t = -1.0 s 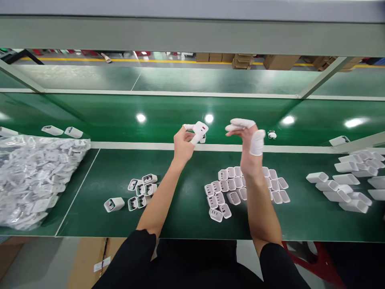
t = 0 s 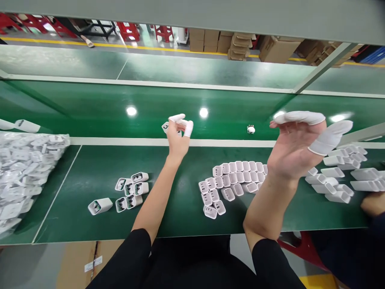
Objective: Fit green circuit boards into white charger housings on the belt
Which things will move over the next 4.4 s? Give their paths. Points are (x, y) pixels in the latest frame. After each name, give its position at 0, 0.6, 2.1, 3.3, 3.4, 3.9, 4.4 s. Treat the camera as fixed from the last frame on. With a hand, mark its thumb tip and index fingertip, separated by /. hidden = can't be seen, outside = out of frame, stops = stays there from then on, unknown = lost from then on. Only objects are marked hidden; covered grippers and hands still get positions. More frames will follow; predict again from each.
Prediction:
green circuit board: (251, 129) (241, 129) (241, 134) (239, 149) (231, 154) (215, 159) (214, 159)
white charger housing: hidden (216, 171) (217, 157) (205, 150) (209, 155) (209, 158) (210, 159)
left hand: (190, 122)/(183, 117) (212, 140)/(206, 134) (209, 170)/(216, 164) (225, 150)/(212, 146) (226, 154)/(214, 151) (229, 161)/(212, 154) (227, 158)/(213, 154)
right hand: (359, 119)/(289, 122) (243, 122)/(245, 126) (246, 132)/(245, 124) (240, 163)/(250, 133) (233, 168)/(241, 138) (217, 174)/(220, 147) (217, 174)/(219, 147)

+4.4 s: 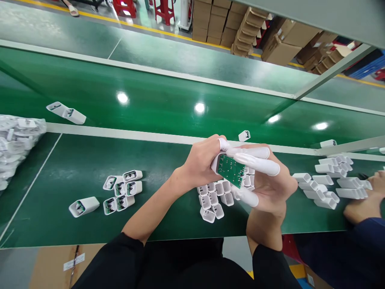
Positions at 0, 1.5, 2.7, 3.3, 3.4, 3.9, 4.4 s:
green circuit board: (230, 169) (218, 149) (220, 156) (225, 151) (236, 145) hidden hidden
white charger housing: (217, 164) (214, 150) (217, 156) (218, 153) (222, 156) (230, 149) (223, 149)
left hand: (239, 165)/(224, 160) (247, 167)/(224, 152) (244, 164)/(226, 154) (241, 177)/(235, 136) (242, 194)/(244, 140) (248, 178)/(235, 151) (245, 168)/(223, 150)
right hand: (229, 184)/(243, 158) (218, 170)/(228, 147) (229, 157)/(234, 150) (222, 160)/(228, 152) (224, 167)/(238, 147) (261, 161)/(242, 143) (250, 153)/(233, 148)

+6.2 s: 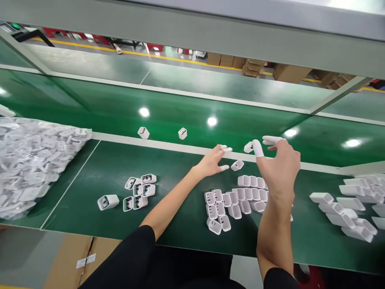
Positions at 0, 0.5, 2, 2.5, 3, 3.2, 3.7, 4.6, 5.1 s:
white charger housing: (149, 178) (149, 178) hidden hidden hidden (157, 270) (152, 256) (173, 280) outside
green circuit board: hidden hidden hidden hidden hidden hidden hidden (187, 270) (168, 282)
white charger housing: (238, 165) (232, 164) hidden hidden hidden (204, 192) stops
left hand: (226, 166)/(230, 151) (231, 169)/(235, 168) unknown

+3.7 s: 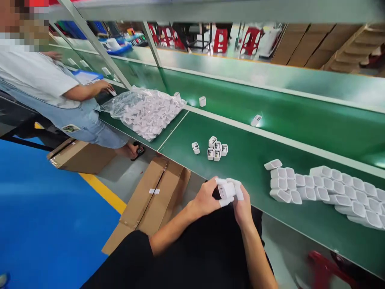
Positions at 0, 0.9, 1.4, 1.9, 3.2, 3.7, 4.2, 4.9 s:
white charger housing: (226, 189) (244, 209) (234, 211) (227, 206) (236, 208) stops
green circuit board: hidden (260, 206) (244, 207) (243, 210) (250, 219) (249, 218) (244, 213) (238, 205)
left hand: (230, 201)/(225, 189) (257, 220)/(252, 205) (246, 216)/(244, 208) (237, 206)/(236, 204) (242, 206)/(243, 204) (243, 207)/(243, 205) (241, 203)/(241, 205) (239, 195)/(240, 204)
right hand: (234, 184)/(227, 184) (260, 211)/(261, 201) (247, 209)/(245, 201) (239, 219)/(245, 201) (242, 230)/(257, 211) (242, 229)/(255, 210) (240, 224)/(256, 202) (243, 226)/(256, 207)

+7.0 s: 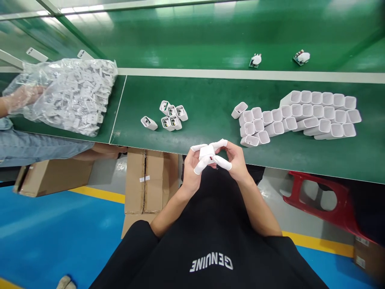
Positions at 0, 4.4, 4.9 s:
white charger housing: (208, 154) hidden (171, 133)
green circuit board: (256, 60) (201, 47) (234, 83)
left hand: (210, 156)/(207, 150) (209, 55)/(203, 45) (233, 88)/(237, 79)

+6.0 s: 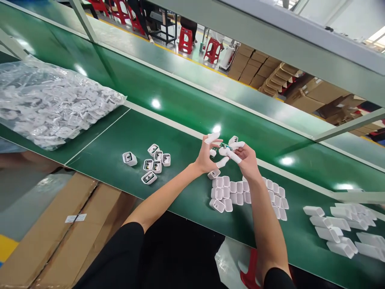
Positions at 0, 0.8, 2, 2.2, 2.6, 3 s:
white charger housing: (214, 173) (214, 173) (267, 166) (263, 161) stops
green circuit board: (212, 153) (222, 155) (231, 151) (231, 151) hidden hidden
green circuit board: (226, 149) (245, 153) (311, 171) (311, 176) (286, 176) (280, 171)
left hand: (226, 157)/(220, 137) (221, 171)/(223, 160) (273, 179)/(277, 162) (264, 176)/(274, 159) (262, 177)/(279, 162) (264, 175)/(280, 158)
right hand: (226, 153)/(229, 148) (239, 156)/(240, 145) (304, 179)/(333, 159) (307, 187)/(330, 164) (270, 188)/(311, 168) (265, 183)/(304, 165)

